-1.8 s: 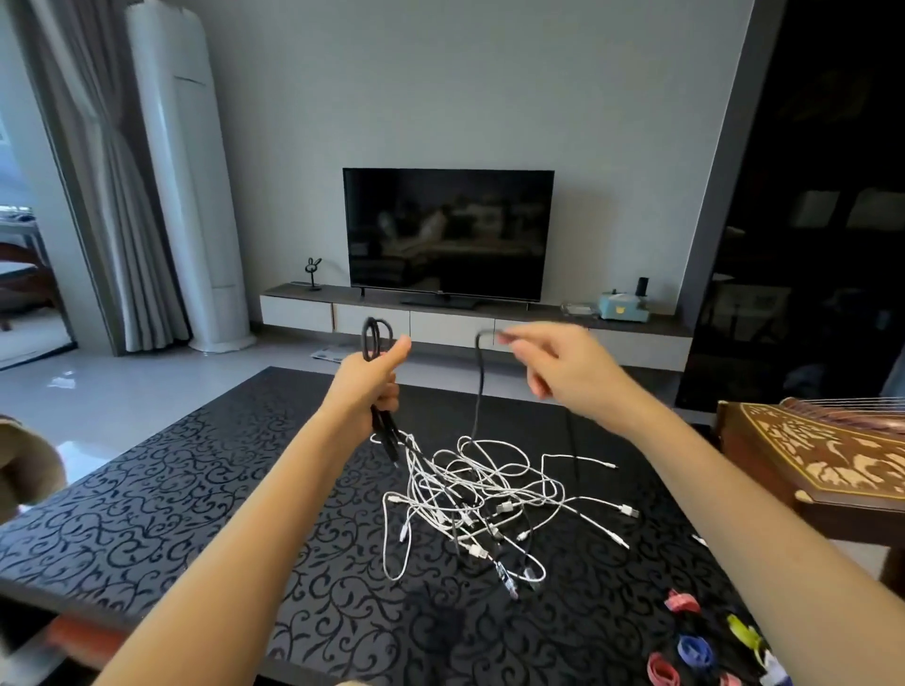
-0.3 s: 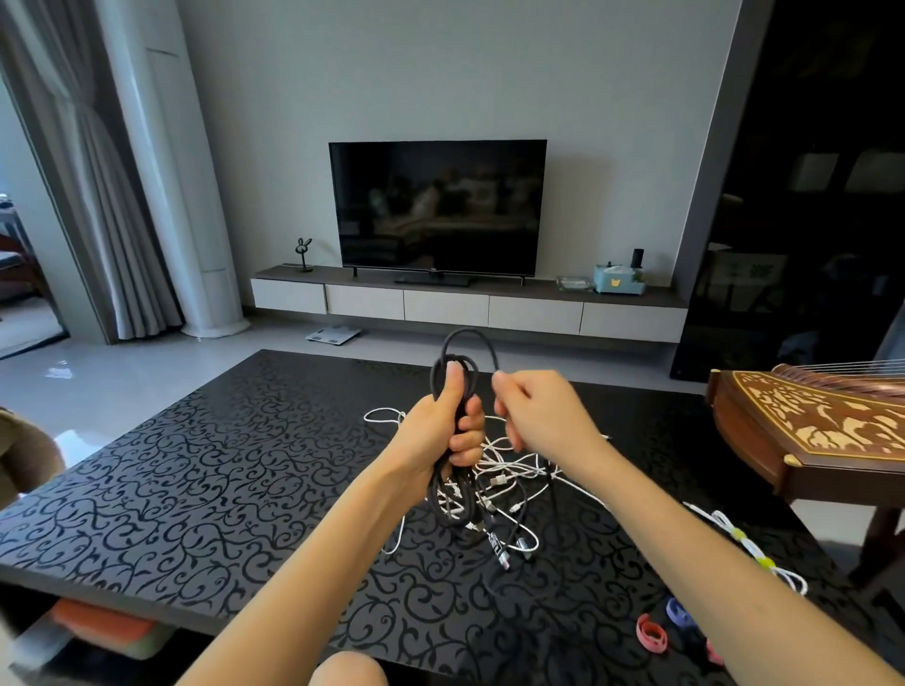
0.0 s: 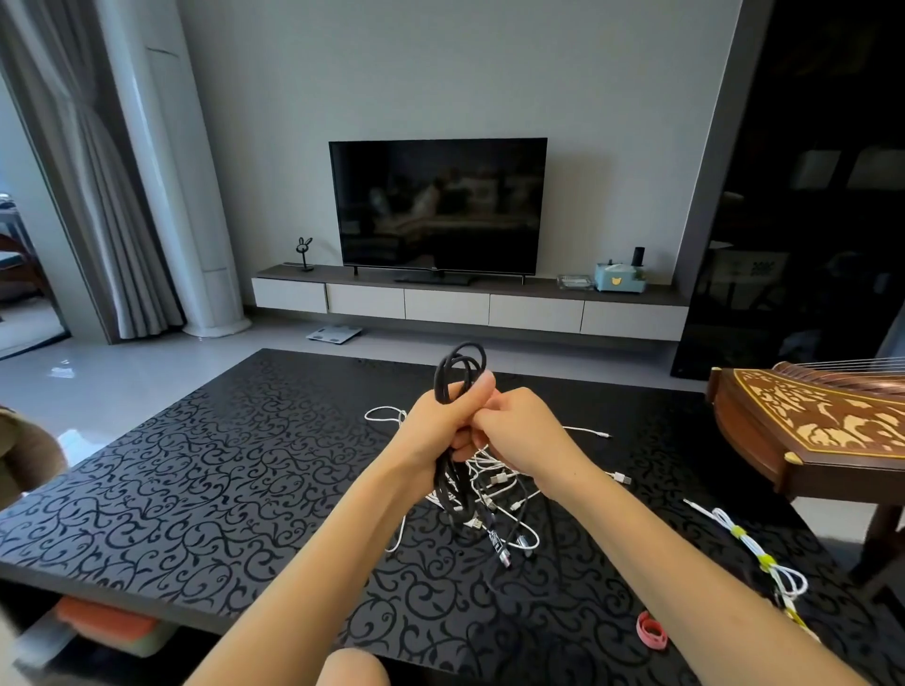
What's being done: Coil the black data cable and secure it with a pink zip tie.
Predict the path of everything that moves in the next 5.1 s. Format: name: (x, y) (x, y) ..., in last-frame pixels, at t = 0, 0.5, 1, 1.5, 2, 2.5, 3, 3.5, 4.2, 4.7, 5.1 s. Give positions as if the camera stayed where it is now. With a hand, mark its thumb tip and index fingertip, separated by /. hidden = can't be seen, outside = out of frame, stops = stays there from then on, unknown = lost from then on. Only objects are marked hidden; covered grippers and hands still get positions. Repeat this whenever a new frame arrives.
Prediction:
black data cable: (452, 431) (390, 393) (347, 360) (430, 387) (443, 401) (450, 409) (433, 374) (344, 378) (463, 469) (465, 455) (470, 465)
left hand: (492, 368)/(496, 408) (371, 337)/(386, 359) (399, 310)/(367, 339) (456, 329)/(457, 361) (452, 345)/(454, 365) (495, 354)/(479, 387) (431, 308)/(447, 341) (394, 318)/(373, 347) (504, 452)/(499, 455) (486, 400)/(492, 424) (506, 427)/(521, 433)
right hand: (470, 413)/(477, 447) (487, 450)/(492, 475) (485, 396)/(470, 399) (448, 300)/(444, 324) (461, 320)/(482, 350) (467, 324)/(485, 365) (467, 416)/(431, 463) (522, 485)/(528, 516) (508, 326)/(507, 367) (509, 397)/(512, 433) (502, 418)/(512, 434)

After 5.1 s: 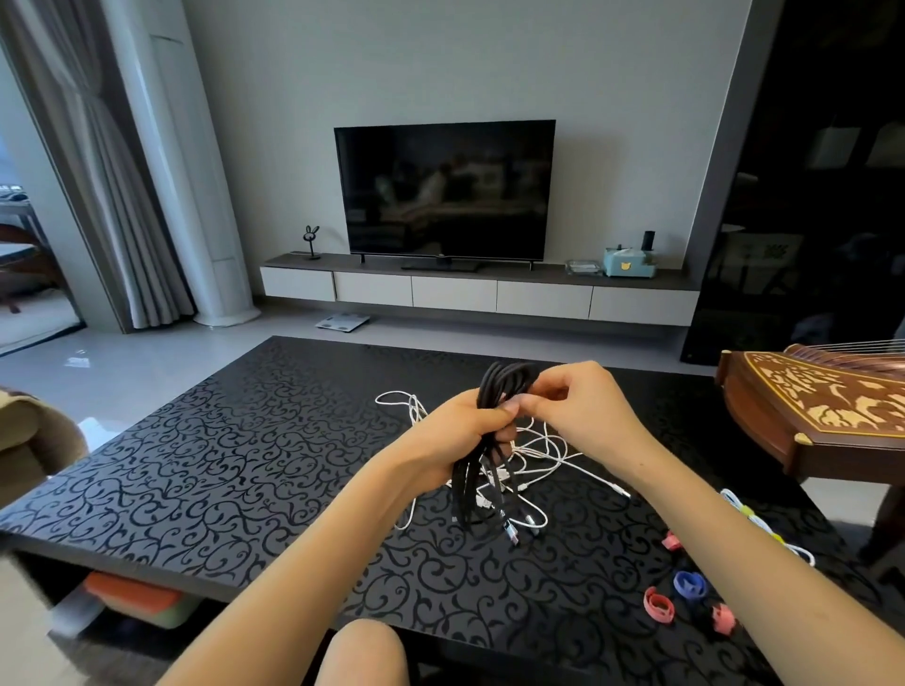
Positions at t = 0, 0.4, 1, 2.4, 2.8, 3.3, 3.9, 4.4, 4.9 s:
black data cable: (481, 441) (501, 482) (530, 536) (562, 595) (551, 594) (550, 591) (556, 615) (538, 575) (581, 613)
pink hook-and-loop tie: (658, 605) (658, 605) (658, 605) (605, 567) (596, 557) (606, 545) (594, 542) (563, 534) (593, 578)
left hand: (516, 405)/(531, 410) (538, 448)/(536, 461) (566, 438)/(587, 524) (606, 548)/(599, 567) (592, 556)/(587, 561) (578, 560)/(570, 554) (572, 516)/(596, 557) (545, 491)/(542, 521) (602, 565)/(595, 605)
right hand: (512, 396)/(521, 411) (506, 396)/(524, 427) (551, 454)/(570, 494) (598, 575)/(593, 578) (599, 571)/(594, 562) (619, 549)/(609, 563) (578, 537)/(575, 515) (577, 565)/(575, 574) (591, 567)/(589, 556)

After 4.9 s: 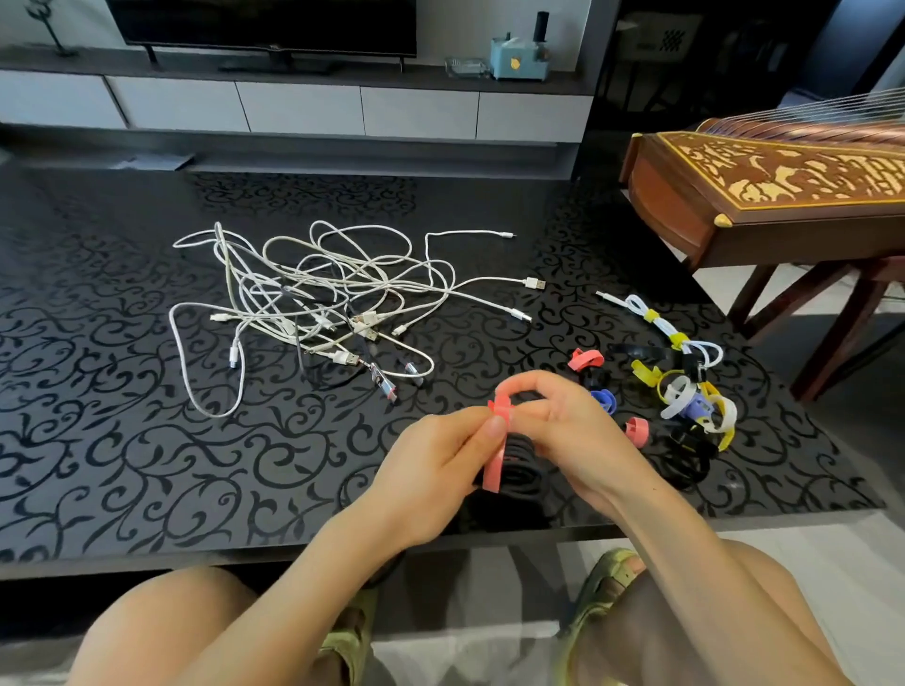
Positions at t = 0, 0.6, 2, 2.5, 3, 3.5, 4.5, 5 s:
black data cable: (481, 484) (499, 487) (503, 477) (479, 507) (505, 490) (521, 512) (444, 527) (442, 487)
pink hook-and-loop tie: (496, 438) (510, 430) (503, 428) (515, 458) (530, 454) (533, 512) (480, 449) (463, 431)
left hand: (508, 415)/(499, 468) (514, 422)/(495, 474) (504, 419)/(497, 465) (501, 458)/(494, 495) (527, 471)/(517, 461) (524, 465)/(522, 480) (499, 462)/(500, 455) (446, 422)/(468, 442)
right hand: (492, 417)/(488, 403) (512, 401)/(516, 413) (493, 413)/(480, 433) (487, 392)/(499, 419) (497, 355)/(514, 390) (489, 406)/(513, 446) (519, 396)/(510, 422) (519, 428)/(527, 450)

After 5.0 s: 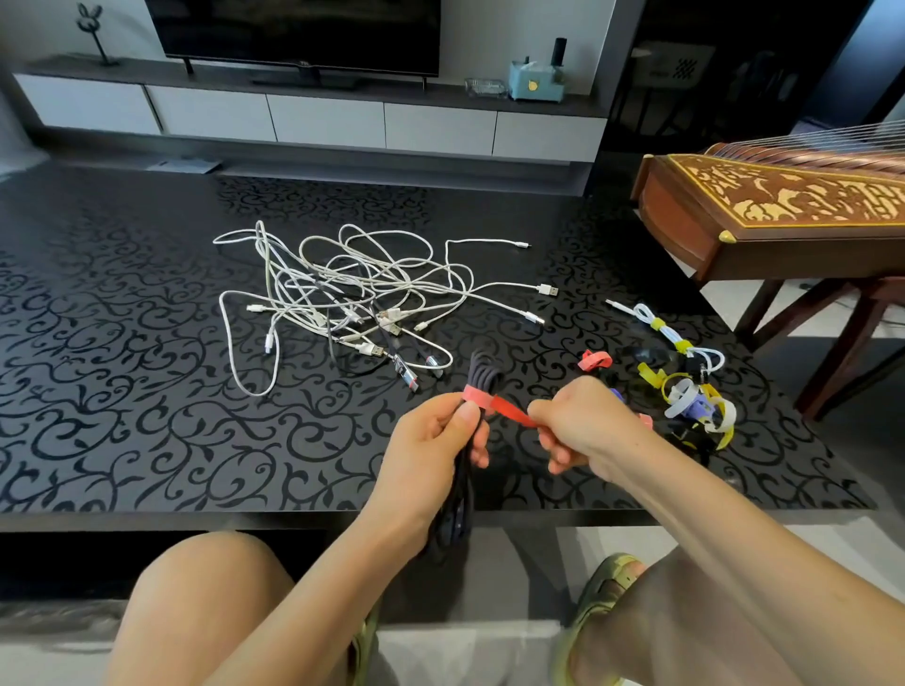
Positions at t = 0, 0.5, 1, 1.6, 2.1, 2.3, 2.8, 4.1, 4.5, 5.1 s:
black data cable: (462, 460) (460, 413) (509, 419) (481, 467) (473, 445) (464, 436) (484, 420) (561, 476) (476, 429) (487, 411)
pink hook-and-loop tie: (488, 402) (504, 403) (533, 413) (510, 390) (491, 373) (477, 364) (477, 353) hidden (487, 482) (495, 457)
pink hook-and-loop tie: (645, 421) (645, 421) (645, 421) (645, 421) (645, 421) (645, 421) (645, 421) (645, 421) (638, 432) (538, 365)
left hand: (468, 401)/(487, 421) (490, 386)/(507, 375) (502, 403)/(515, 374) (520, 391)/(544, 417) (480, 374)/(509, 408) (478, 359)/(504, 407) (479, 351)/(482, 406) (527, 474)/(568, 376) (511, 383)/(485, 395) (518, 362)/(512, 379)
right hand: (533, 414)/(540, 432) (509, 439)/(537, 446) (516, 428)/(530, 431) (522, 383)/(478, 361) (481, 366)/(500, 406) (481, 369)/(484, 403) (479, 344)/(472, 363) (536, 468)/(537, 475) (626, 408)/(660, 438) (547, 358)/(542, 365)

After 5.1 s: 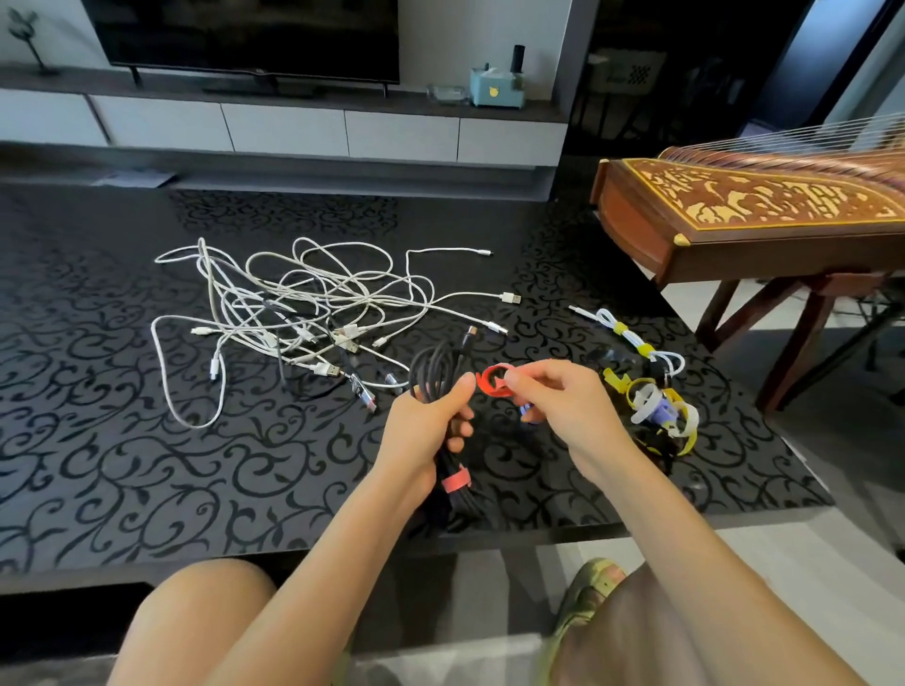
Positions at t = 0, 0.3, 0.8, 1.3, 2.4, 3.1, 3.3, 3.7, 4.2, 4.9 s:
black data cable: (445, 431) (448, 436) (386, 470) (358, 461) (413, 470) (424, 412) (427, 472) (433, 452) (432, 443) (428, 434)
pink hook-and-loop tie: (455, 481) (458, 493) (396, 526) (362, 518) (401, 533) hidden hidden hidden hidden hidden
pink hook-and-loop tie: (496, 380) (478, 402) (458, 422) (419, 437) (393, 394) (394, 394) (429, 415) (449, 418) (453, 418) (452, 404)
left hand: (476, 378)/(470, 397) (487, 411)/(487, 401) (442, 452)/(441, 429) (401, 438)/(396, 428) (421, 409)/(435, 418) (401, 382)/(397, 427) (428, 401)/(440, 434) (439, 390)/(450, 406) (423, 409)/(445, 391) (445, 398)/(463, 398)
right hand: (506, 373)/(501, 380) (493, 385)/(478, 397) (481, 445)/(482, 410) (439, 435)/(450, 468) (432, 418)/(437, 434) (421, 427)/(409, 426) (432, 411)/(415, 417) (457, 403)/(450, 404) (462, 395)/(459, 393) (457, 379)/(447, 381)

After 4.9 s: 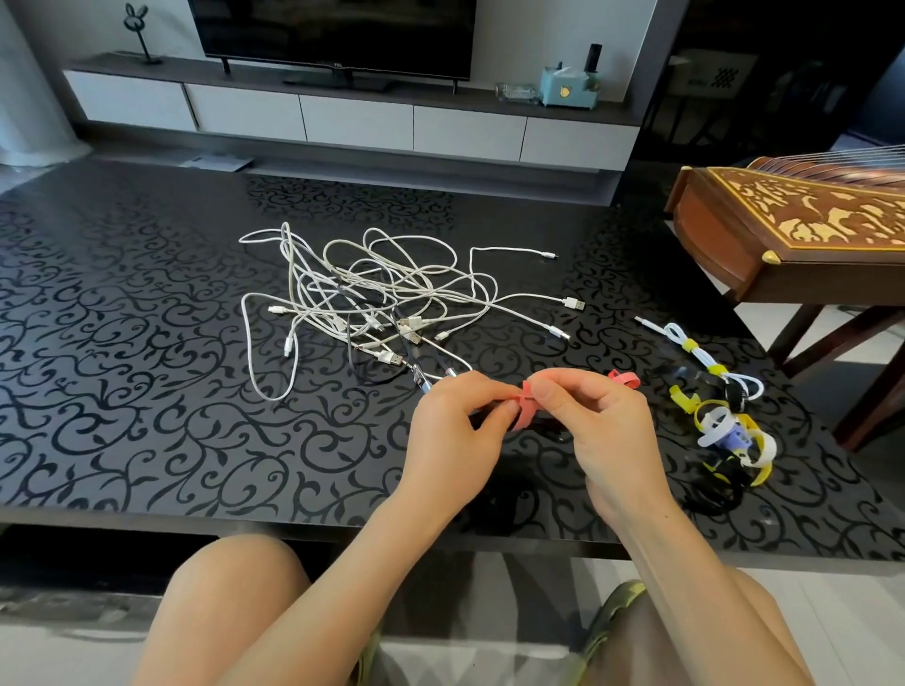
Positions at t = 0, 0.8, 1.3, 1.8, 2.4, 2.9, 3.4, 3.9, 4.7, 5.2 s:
black data cable: (495, 431) (479, 450) (502, 429) (498, 430) (499, 436) (496, 436) (495, 427) (491, 415) (517, 466) (509, 452)
pink hook-and-loop tie: hidden hidden hidden hidden hidden hidden hidden hidden (501, 527) (488, 512)
pink hook-and-loop tie: (525, 405) (496, 415) (522, 407) (520, 407) (522, 409) (512, 412) (523, 405) (527, 397) (541, 407) (534, 418)
left hand: (515, 398)/(534, 400) (489, 381)/(502, 387) (500, 392)/(515, 389) (500, 397)/(523, 382) (508, 401)/(523, 404) (506, 403)/(517, 407) (524, 416)/(532, 409) (522, 401)/(505, 411) (562, 439)/(572, 425) (540, 432)/(529, 456)
right hand: (531, 381)/(521, 381) (482, 418)/(493, 411) (531, 389)/(514, 395) (528, 384)/(515, 383) (523, 382)/(513, 383) (521, 398)/(516, 391) (537, 387)/(523, 395) (570, 390)/(555, 401) (554, 390)/(569, 358) (557, 392)/(551, 378)

